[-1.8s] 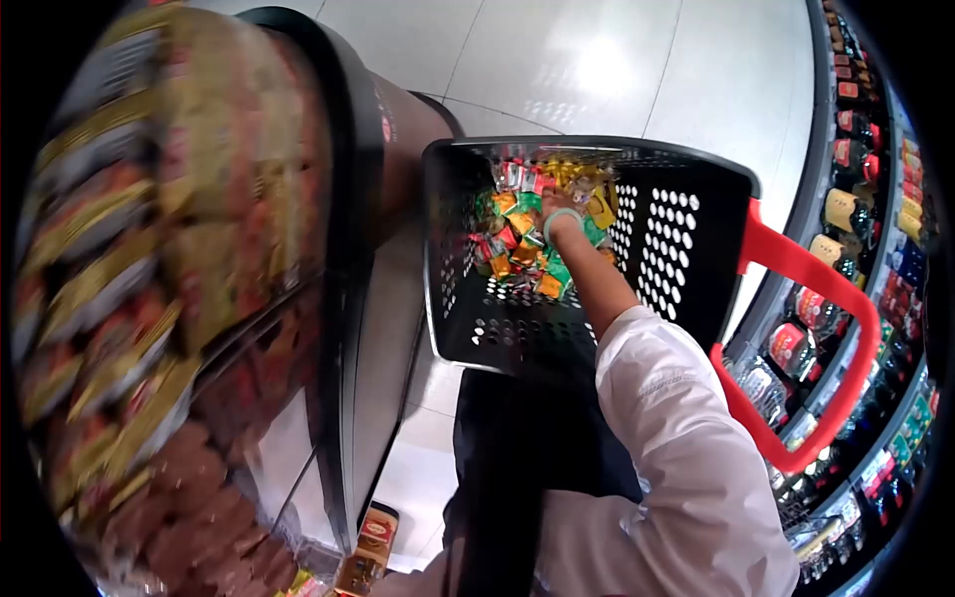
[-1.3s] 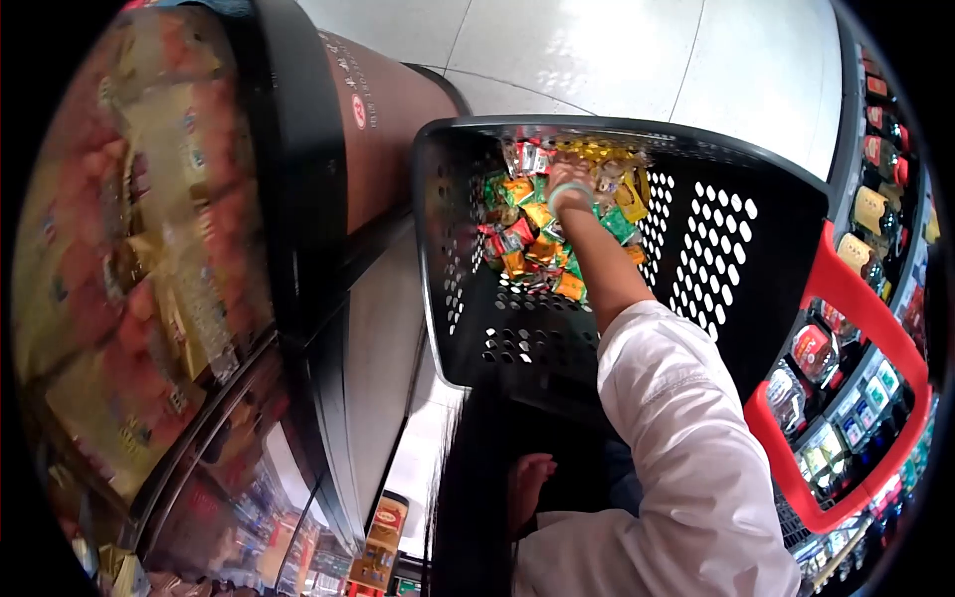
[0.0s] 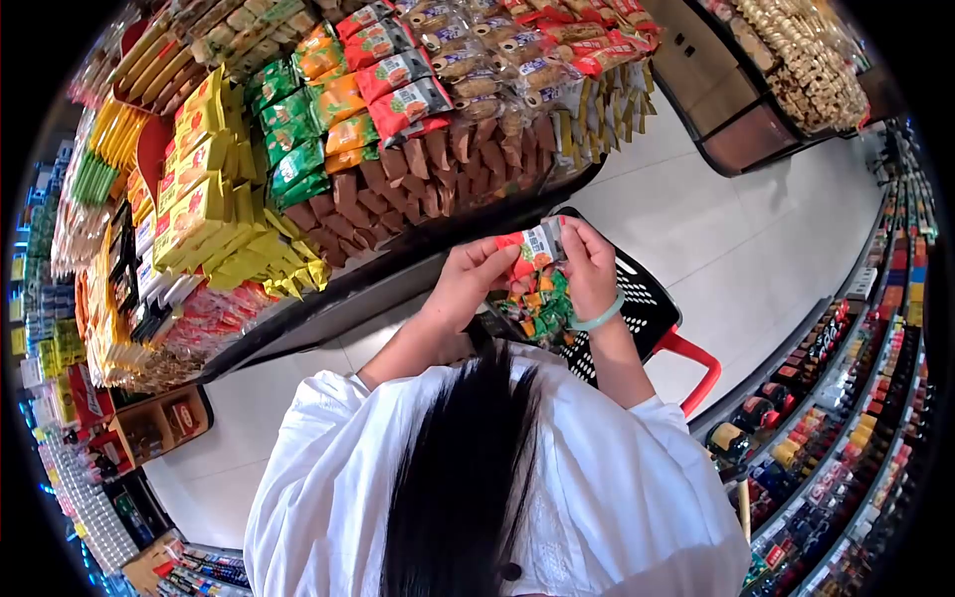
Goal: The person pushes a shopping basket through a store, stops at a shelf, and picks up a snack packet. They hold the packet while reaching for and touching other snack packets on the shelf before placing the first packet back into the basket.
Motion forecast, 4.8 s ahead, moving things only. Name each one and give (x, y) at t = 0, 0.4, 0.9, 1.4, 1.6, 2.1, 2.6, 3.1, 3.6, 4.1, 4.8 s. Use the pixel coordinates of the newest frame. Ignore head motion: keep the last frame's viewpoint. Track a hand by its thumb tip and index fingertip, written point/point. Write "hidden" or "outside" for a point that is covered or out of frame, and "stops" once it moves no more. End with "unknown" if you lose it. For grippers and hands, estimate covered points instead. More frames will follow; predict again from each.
red and silver snack packet: (533, 248) (487, 237) (390, 118) (378, 18) (376, 22) (374, 27) stops
left hand: (512, 246)/(527, 251) (453, 237)/(473, 241) (341, 149)/(357, 128) (314, 164)/(319, 140) (313, 168)/(321, 147) (325, 168)/(334, 148) (375, 190)/(387, 176) (507, 288)/(514, 289) (488, 340)/(487, 341) (497, 331)/(493, 340) (551, 273)/(551, 269)
right hand: (567, 226)/(547, 224) (506, 258)/(502, 193) (393, 144)/(360, 98) (369, 23)/outside (370, 28)/(358, 8) (371, 21)/(351, 16) outside (609, 250)/(602, 244) (562, 271)/(573, 265) (560, 273)/(570, 276) (565, 253)/(571, 247)

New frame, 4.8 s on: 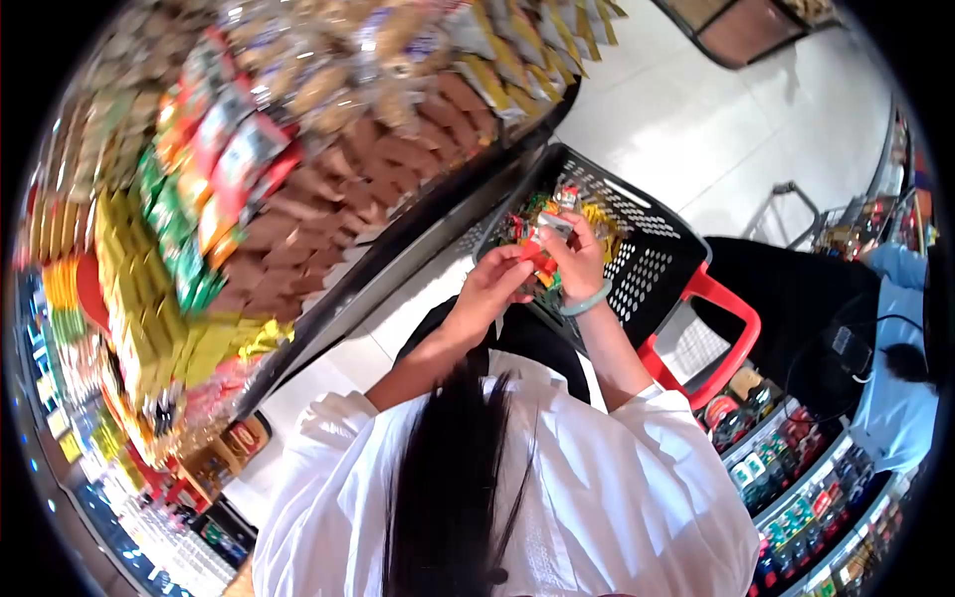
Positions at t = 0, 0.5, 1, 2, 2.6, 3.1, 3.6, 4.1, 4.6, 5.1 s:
red and silver snack packet: (543, 245) (460, 267) (362, 301) (302, 275) (255, 146) (236, 163) (248, 153) stops
left hand: (525, 265)/(528, 254) (426, 305)/(433, 286) (300, 356)/(325, 327) (238, 348)/(253, 310) (210, 331)/(179, 324) (202, 270)/(162, 260) (205, 250)/(182, 230) (325, 333)/(310, 322) (499, 336)/(503, 326) (486, 354)/(487, 350)
right hand: (542, 230)/(550, 218) (447, 276)/(454, 282) (314, 340)/(328, 324) (290, 362)/(219, 331) (230, 205)/(180, 179) (222, 196)/(179, 179) (226, 182)/(195, 184) (434, 110)/(409, 88) (602, 248)/(599, 250) (567, 214)/(575, 213)

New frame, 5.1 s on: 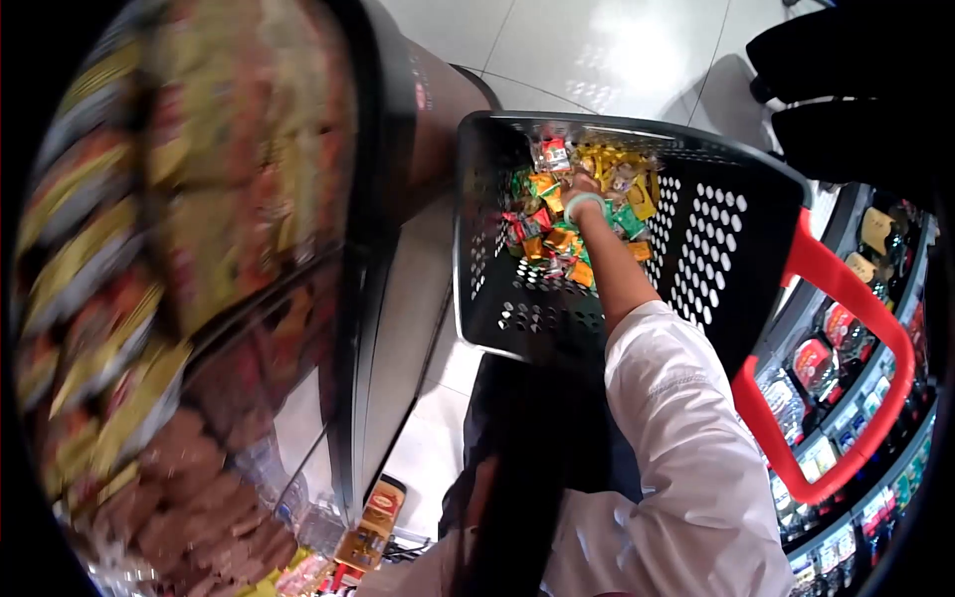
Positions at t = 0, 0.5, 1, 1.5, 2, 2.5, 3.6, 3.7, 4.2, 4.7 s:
red and silver snack packet: (551, 154) (546, 157) (556, 292) (451, 518) (363, 582) outside outside outside outside hidden
left hand: (526, 457)/(527, 448) (515, 443)/(518, 437) (529, 447)/(522, 425) (443, 511)/(451, 501) (363, 592)/(368, 575) outside outside outside outside outside
right hand: (564, 183)/(574, 174) (546, 164)/(567, 150) (550, 302)/(556, 286) (455, 519)/(461, 506) (368, 583)/(382, 575) outside outside outside outside unknown

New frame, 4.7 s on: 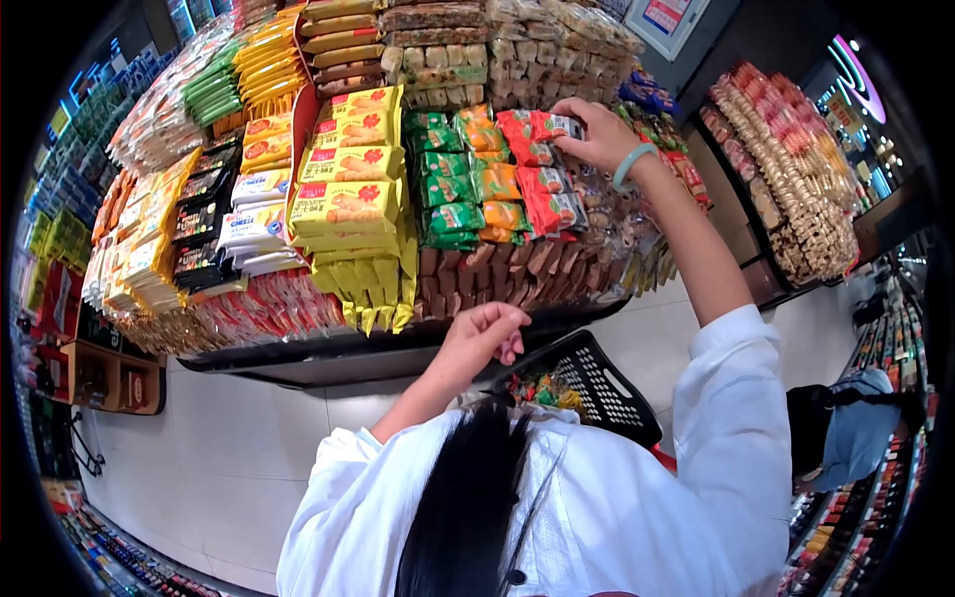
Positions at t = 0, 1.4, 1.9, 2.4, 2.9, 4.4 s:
red and silver snack packet: (557, 127) (520, 115) (519, 118) hidden hidden hidden
left hand: (516, 315)/(527, 324) (483, 330)/(491, 335) (487, 340)/(496, 345) (495, 364)/(500, 365) (541, 405)/(540, 406) (475, 446)/(473, 447)
right hand: (560, 139)/(560, 113) (531, 117)/(521, 100) (522, 132)/(518, 108) (640, 172)/(637, 153) (627, 406)/(621, 404) (525, 394)/(524, 396)

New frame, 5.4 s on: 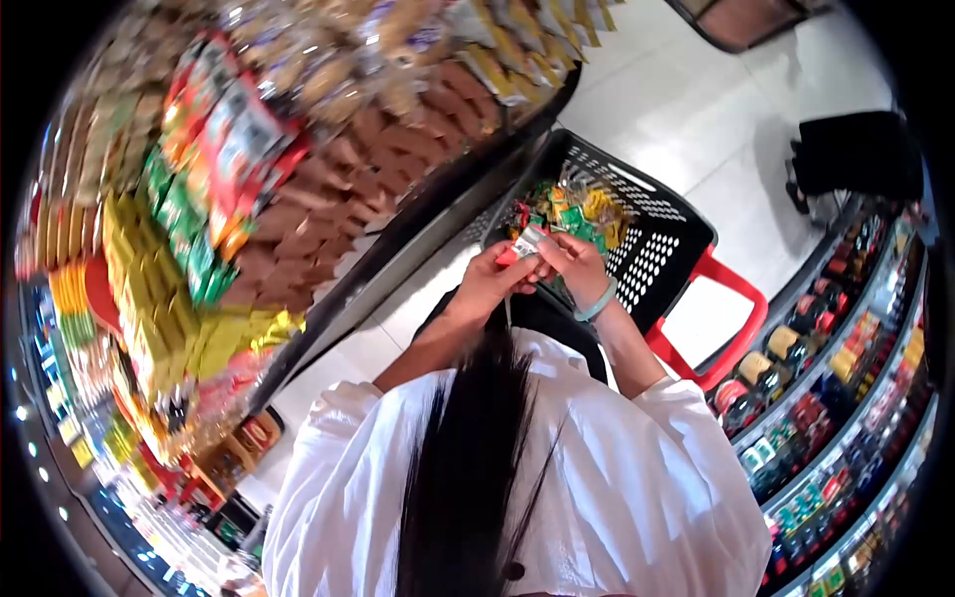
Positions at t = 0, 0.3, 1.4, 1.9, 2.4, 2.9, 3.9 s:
red and silver snack packet: (521, 249) (483, 263) (327, 261) (239, 168) (251, 136) (249, 140) (237, 140)
left hand: (528, 260)/(528, 247) (482, 280)/(493, 291) (273, 319)/(306, 311) (180, 274)/(186, 238) (195, 222)/(180, 198) (192, 240)/(171, 230) (222, 293)/(190, 290)
right hand: (543, 243)/(538, 246) (485, 263)/(495, 267) (282, 283)/(285, 248) (190, 197)/(212, 180) (208, 141)/(232, 122) (223, 129)/(234, 95) (278, 148)/(215, 155)

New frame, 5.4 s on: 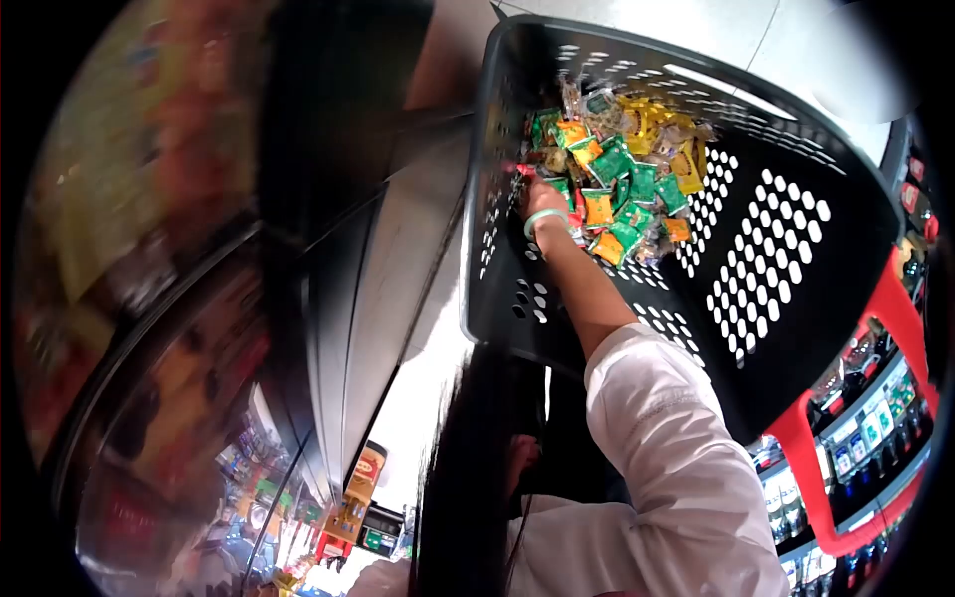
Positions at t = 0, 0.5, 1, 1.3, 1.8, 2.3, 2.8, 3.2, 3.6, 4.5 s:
red and silver snack packet: (525, 181) (566, 358) outside outside hidden hidden hidden hidden hidden hidden
left hand: (529, 446)/(534, 439) (526, 495)/(521, 460) outside outside unknown
right hand: (533, 191)/(533, 187) (593, 391)/(604, 382) outside unknown

